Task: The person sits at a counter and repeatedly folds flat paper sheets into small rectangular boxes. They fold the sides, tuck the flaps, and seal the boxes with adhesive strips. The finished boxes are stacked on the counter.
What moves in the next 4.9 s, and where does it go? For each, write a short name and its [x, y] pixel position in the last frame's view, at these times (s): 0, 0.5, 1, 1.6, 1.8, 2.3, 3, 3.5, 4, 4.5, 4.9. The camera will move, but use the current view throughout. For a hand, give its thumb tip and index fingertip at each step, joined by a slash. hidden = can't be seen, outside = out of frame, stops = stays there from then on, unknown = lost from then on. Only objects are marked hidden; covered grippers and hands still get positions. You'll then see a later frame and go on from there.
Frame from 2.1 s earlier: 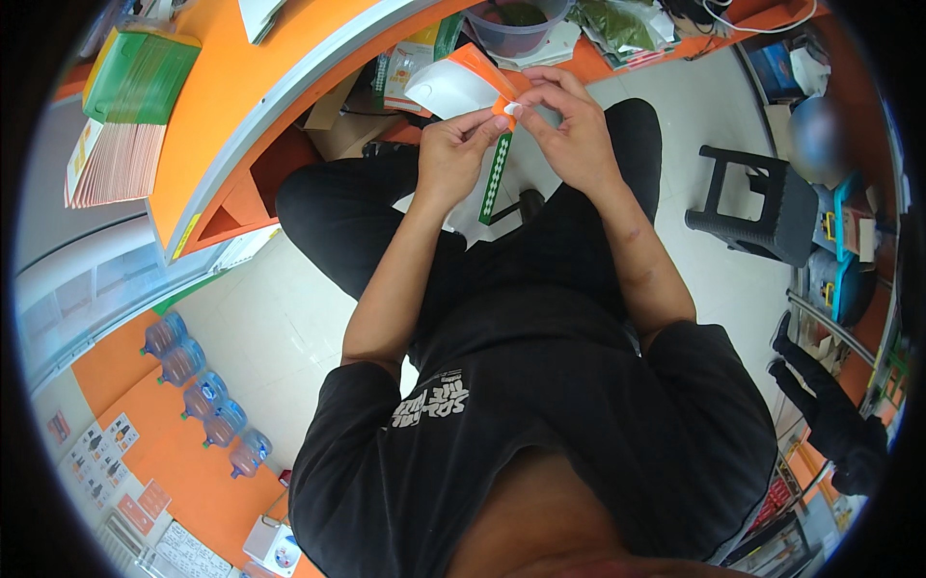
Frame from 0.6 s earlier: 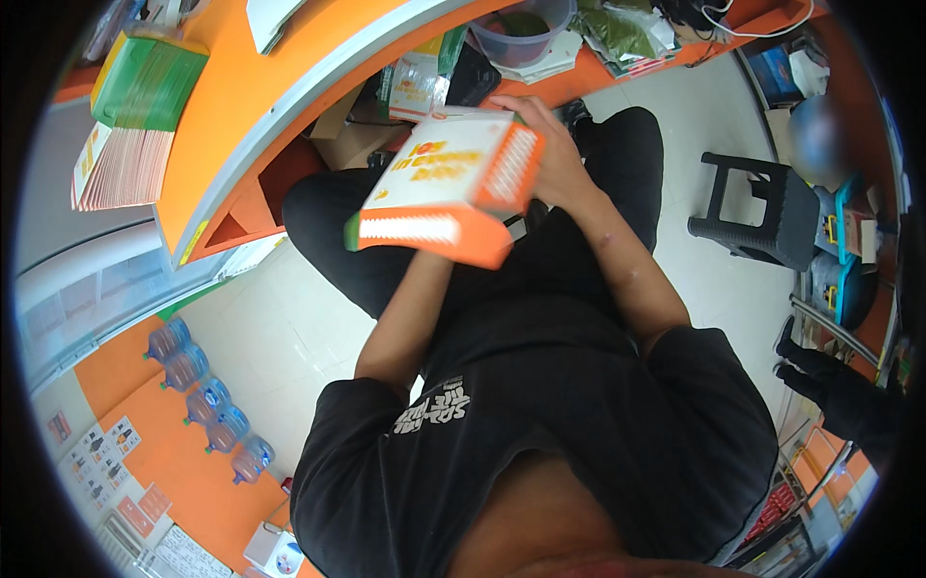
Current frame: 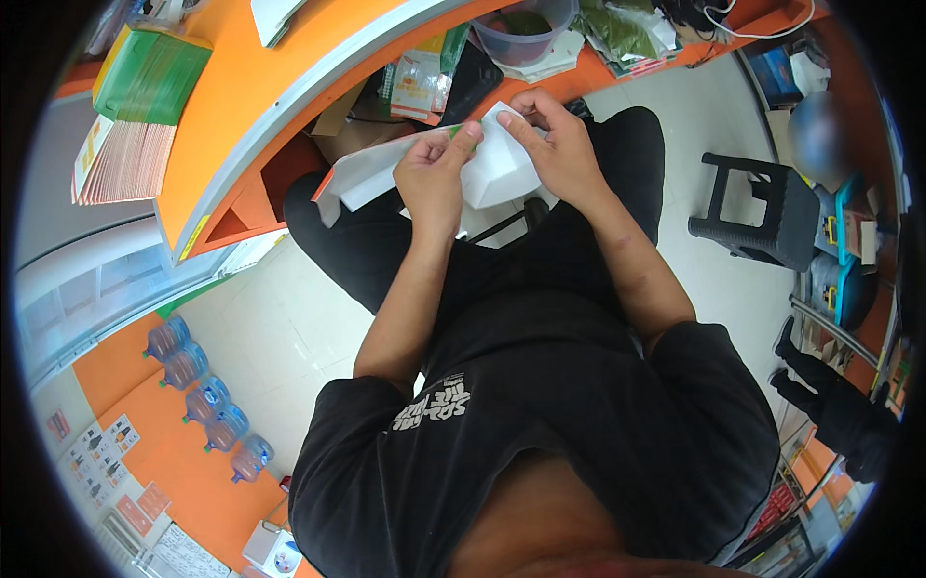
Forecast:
printed paper food box (white, orange, green, yellow): [449, 162] [445, 145] [428, 166] [428, 165] [425, 165] [429, 171] [417, 166] [388, 146] [481, 146] [468, 166] [463, 163]
left hand: [467, 126]/[467, 130] [453, 142]/[452, 126] [459, 150]/[443, 130] [457, 153]/[441, 130] [458, 149]/[444, 126] [455, 154]/[436, 133] [451, 148]/[439, 131] [458, 132]/[444, 117] [498, 172]/[478, 127] [454, 133]/[450, 124] [455, 133]/[446, 113]
right hand: [501, 122]/[507, 115] [494, 133]/[493, 120] [492, 131]/[481, 119] [493, 132]/[483, 122] [488, 130]/[481, 121] [483, 131]/[484, 121] [482, 130]/[480, 117] [482, 136]/[469, 114] [486, 133]/[497, 105] [486, 125]/[480, 108] [474, 125]/[467, 116]

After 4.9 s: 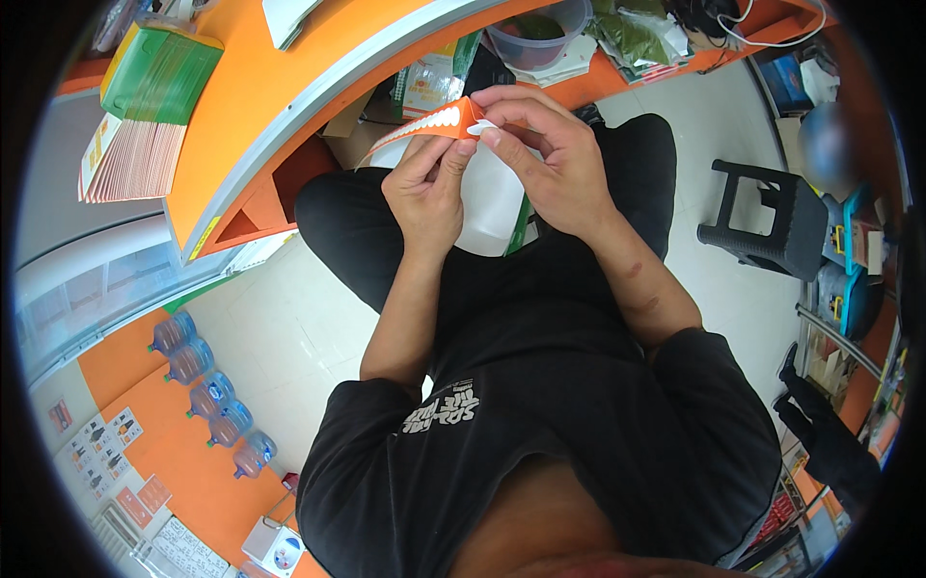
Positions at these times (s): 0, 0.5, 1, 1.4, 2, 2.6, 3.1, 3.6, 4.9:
printed paper food box (white, orange, green, yellow): [477, 171] [468, 163] [414, 149] [502, 154] [492, 166] [555, 154] [555, 171] [545, 171] [524, 127]
left hand: [470, 141]/[461, 119] [465, 140]/[454, 117] [485, 131]/[476, 104] [531, 316]/[556, 269] [500, 190]/[496, 173] [346, 180]/[329, 167] [327, 208]/[287, 196] [307, 199]/[272, 192] [491, 151]/[444, 94]
right hand: [490, 134]/[483, 124] [484, 138]/[478, 121] [487, 135]/[487, 119] [528, 92]/[516, 74] [499, 128]/[495, 104] [562, 172]/[561, 166] [537, 177]/[543, 171] [511, 157]/[519, 163] [642, 90]/[581, 78]

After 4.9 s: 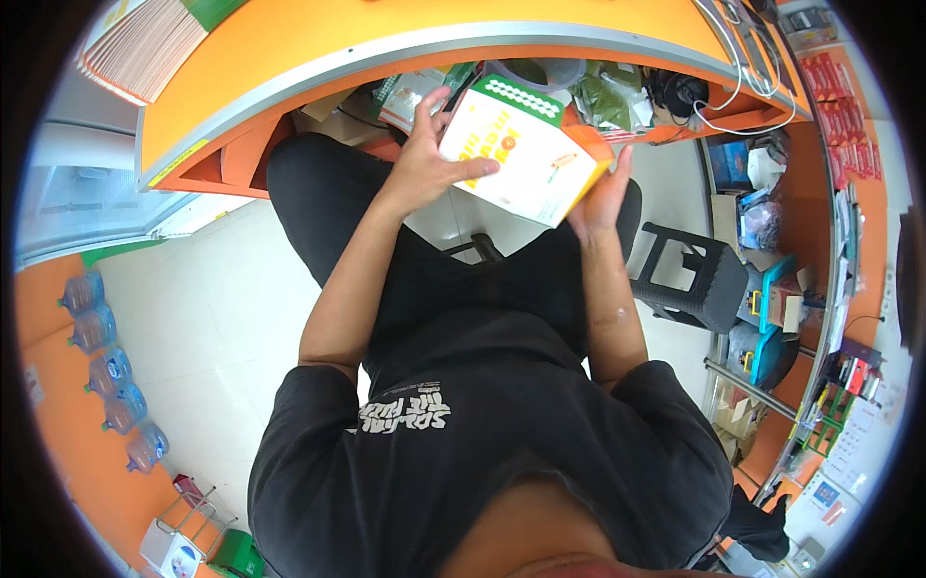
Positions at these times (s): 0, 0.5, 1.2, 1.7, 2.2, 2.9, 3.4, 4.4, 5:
printed paper food box (white, orange, green, yellow): [521, 152] [505, 160] [470, 126] [481, 167] [501, 215] [513, 201] [504, 173] [528, 140] [521, 141]
left hand: [497, 162]/[460, 101] [495, 172]/[459, 132] [466, 142]/[442, 109] [499, 160]/[489, 141] [478, 139]/[481, 130] [502, 153]/[497, 138] [472, 129]/[470, 116] [502, 165]/[498, 154] [492, 167]/[496, 160]
right hand: [625, 147]/[576, 124] [585, 157]/[570, 155] [552, 140]/[581, 123] [542, 153]/[530, 142] [535, 164]/[537, 136] [516, 138]/[514, 137] [525, 171]/[520, 157] [526, 178]/[534, 172] [518, 176]/[523, 169]

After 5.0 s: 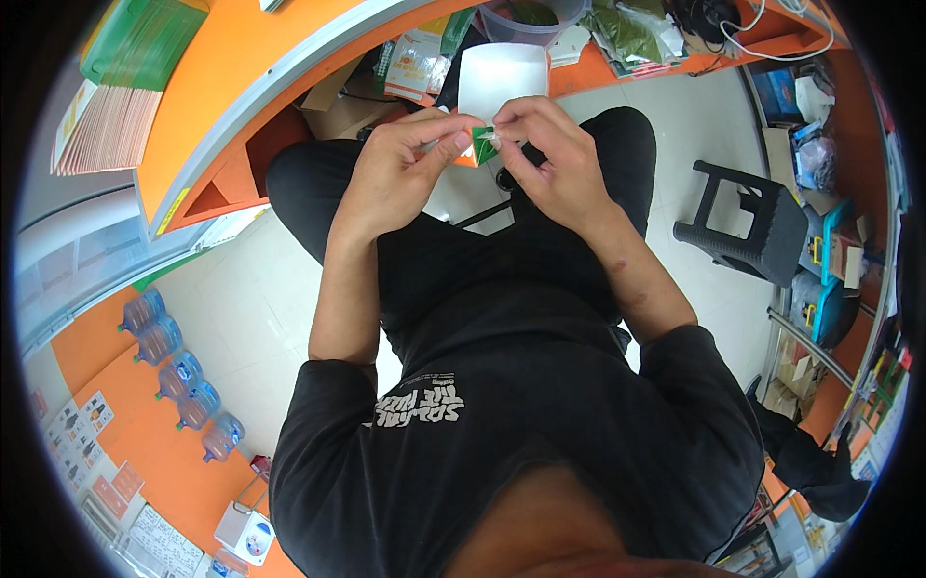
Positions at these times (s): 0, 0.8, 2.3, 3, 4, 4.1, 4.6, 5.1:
printed paper food box (white, orange, green, yellow): [496, 101] [502, 156] [493, 189] [489, 177] hidden hidden hidden [68, 108]
left hand: [467, 138]/[476, 127] [462, 162]/[468, 155] [468, 102]/[467, 120] [392, 106]/[431, 121] unknown
right hand: [501, 142]/[504, 133] [477, 162]/[487, 164] [516, 78]/[509, 108] [566, 53]/[491, 71] unknown

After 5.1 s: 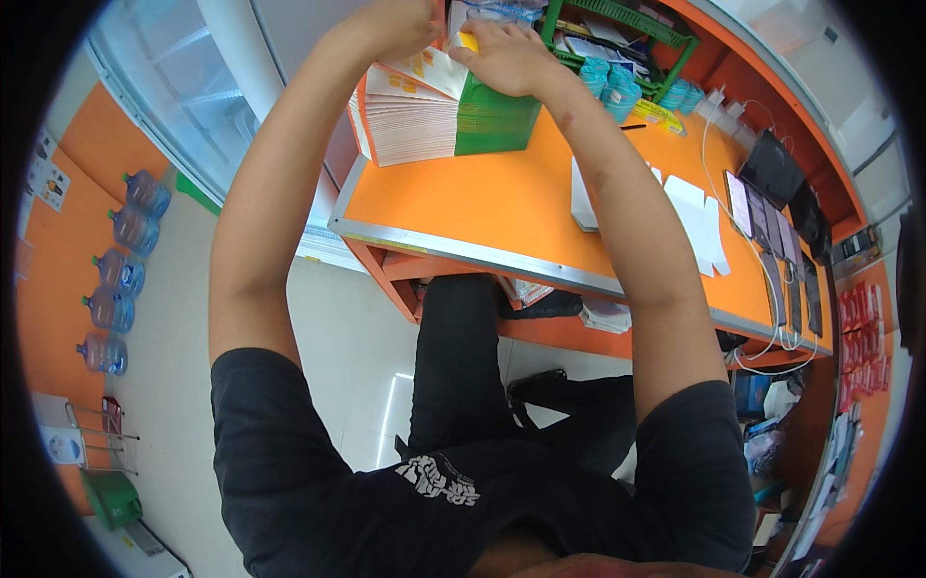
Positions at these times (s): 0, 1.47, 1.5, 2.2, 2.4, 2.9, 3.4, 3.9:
left hand: [431, 29]/[426, 18] [435, 78]/[432, 60] [437, 77]/[434, 59] [434, 72]/[423, 59] [421, 73]/[409, 67] [434, 59]/[425, 48] [524, 39]/[521, 15] [526, 72]/[526, 36]
right hand: [450, 53]/[467, 24] [446, 37]/[482, 41] [446, 37]/[484, 39] [445, 38]/[456, 44] [436, 48]/[443, 50] outside [663, 213]/[662, 197] [642, 229]/[638, 220]

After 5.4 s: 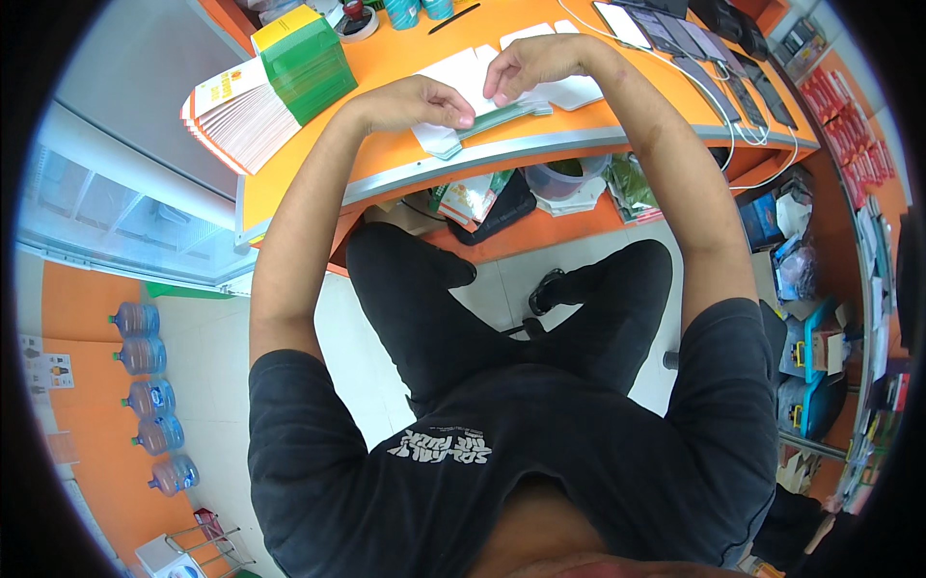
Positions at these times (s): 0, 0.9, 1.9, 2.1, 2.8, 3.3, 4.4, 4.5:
printed paper box sheet (white inside): [495, 90] [439, 3] [536, 280] [530, 273] [510, 271] [505, 235] [497, 231] [496, 230]
left hand: [467, 124]/[468, 115] [435, 33]/[372, 1] [538, 270]/[536, 256] [539, 260]/[537, 248] [489, 240]/[494, 231] [511, 232]/[502, 226] [526, 244]/[522, 232] [526, 245]/[521, 234]
right hand: [498, 108]/[488, 99] [458, 6]/outside [563, 278]/[570, 269] [561, 266]/[567, 258] [559, 211]/[567, 206] [539, 240]/[540, 229] stops

